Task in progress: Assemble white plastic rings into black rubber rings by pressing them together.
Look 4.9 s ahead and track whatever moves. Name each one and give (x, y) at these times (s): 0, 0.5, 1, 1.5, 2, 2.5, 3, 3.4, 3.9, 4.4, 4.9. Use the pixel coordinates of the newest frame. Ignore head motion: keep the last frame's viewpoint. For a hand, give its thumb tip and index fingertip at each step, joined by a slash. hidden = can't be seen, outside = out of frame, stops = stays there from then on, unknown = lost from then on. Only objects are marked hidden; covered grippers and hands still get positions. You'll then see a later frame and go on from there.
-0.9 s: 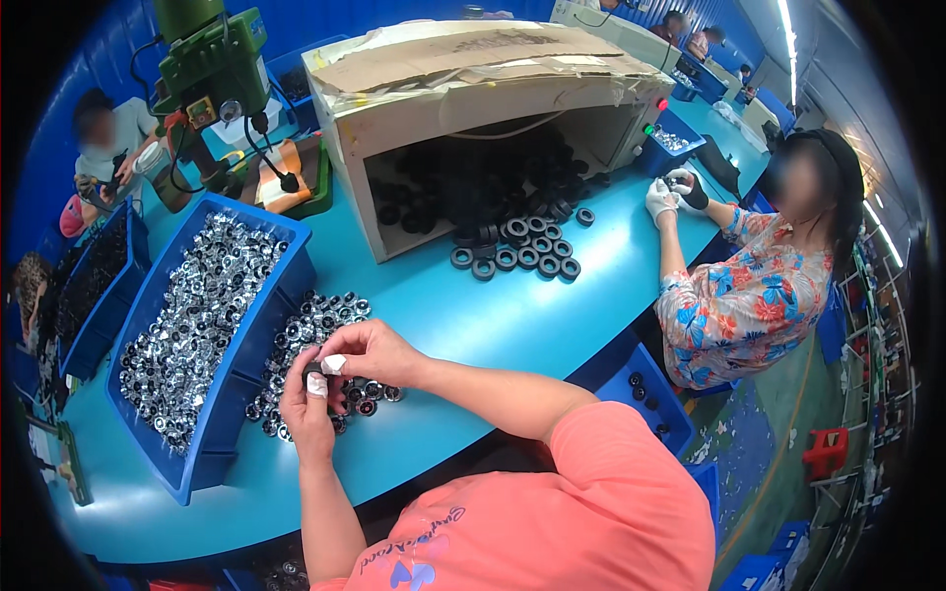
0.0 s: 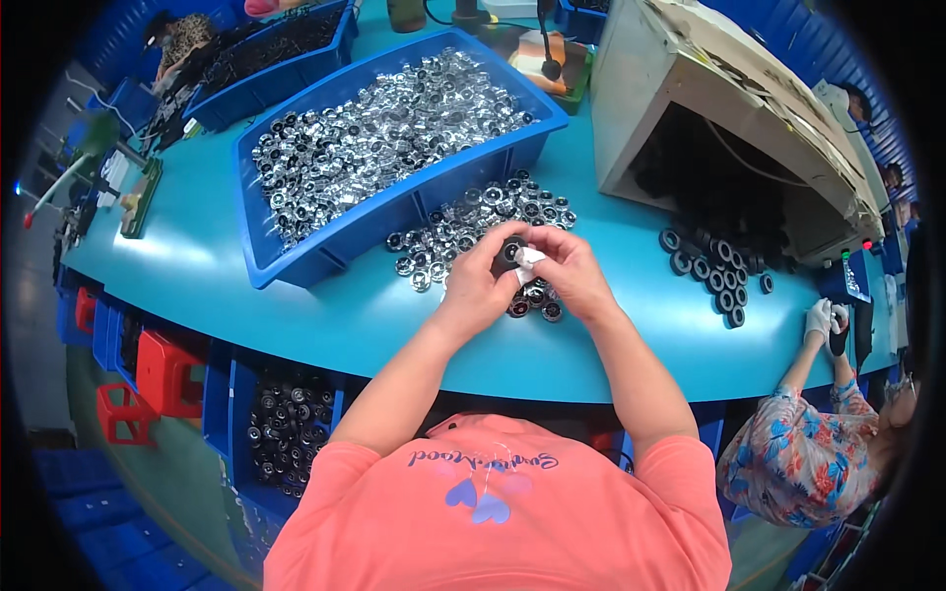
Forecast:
black rubber ring with chrome hub: (511, 253) (508, 248) (511, 249) (273, 377) hidden hidden hidden hidden hidden hidden hidden
black rubber ring: hidden hidden hidden hidden hidden (586, 235) (519, 249) (509, 243) (505, 240) (495, 241) (491, 242)
chrome plastic hub: hidden hidden hidden hidden hidden hidden hidden hidden (554, 222) (532, 232) (527, 238)
left hand: (522, 273)/(522, 229) (527, 266)/(520, 223) (532, 268)/(521, 230) (282, 383)/(264, 362) (378, 322)/(376, 302) (514, 291)/(525, 270) (501, 243)/(528, 220) (483, 235)/(515, 214) (483, 236)/(510, 215) (516, 262)/(498, 224) (519, 258)/(498, 225)
right hand: (523, 258)/(517, 238) (533, 246)/(522, 231) (535, 241)/(526, 234) (648, 200)/(652, 184) (648, 188)/(647, 169) (600, 256)/(600, 241) (556, 264)/(557, 233) (576, 261)/(569, 237) (551, 238)/(552, 209) (535, 249)/(534, 219) (534, 257)/(529, 224)

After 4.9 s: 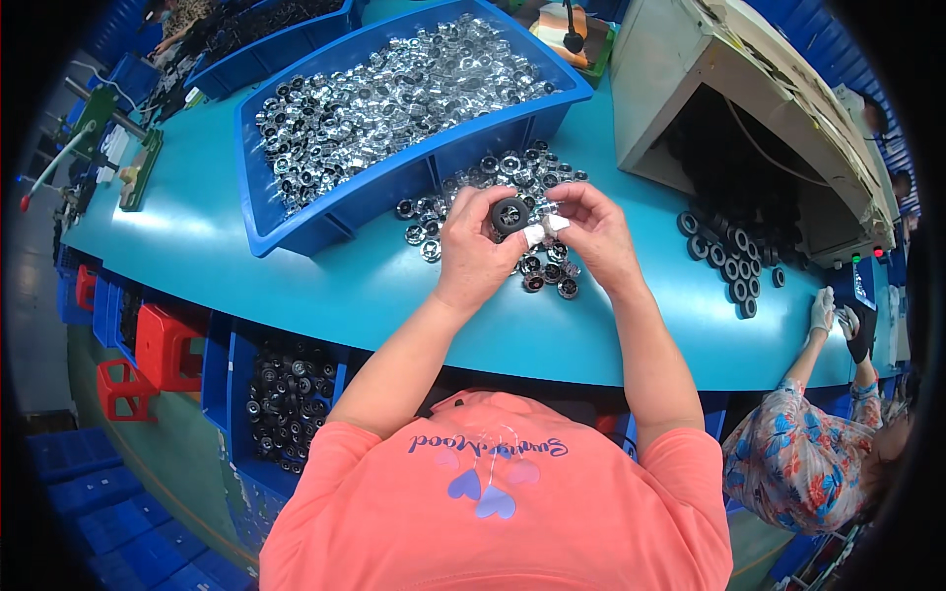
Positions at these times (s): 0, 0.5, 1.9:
chrome plastic hub: (545, 211) (544, 207) (513, 209)
left hand: (537, 232)/(516, 196) (518, 216)/(523, 178) (506, 212)/(512, 189)
right hand: (551, 232)/(547, 197) (547, 229)/(551, 193) (531, 231)/(533, 206)

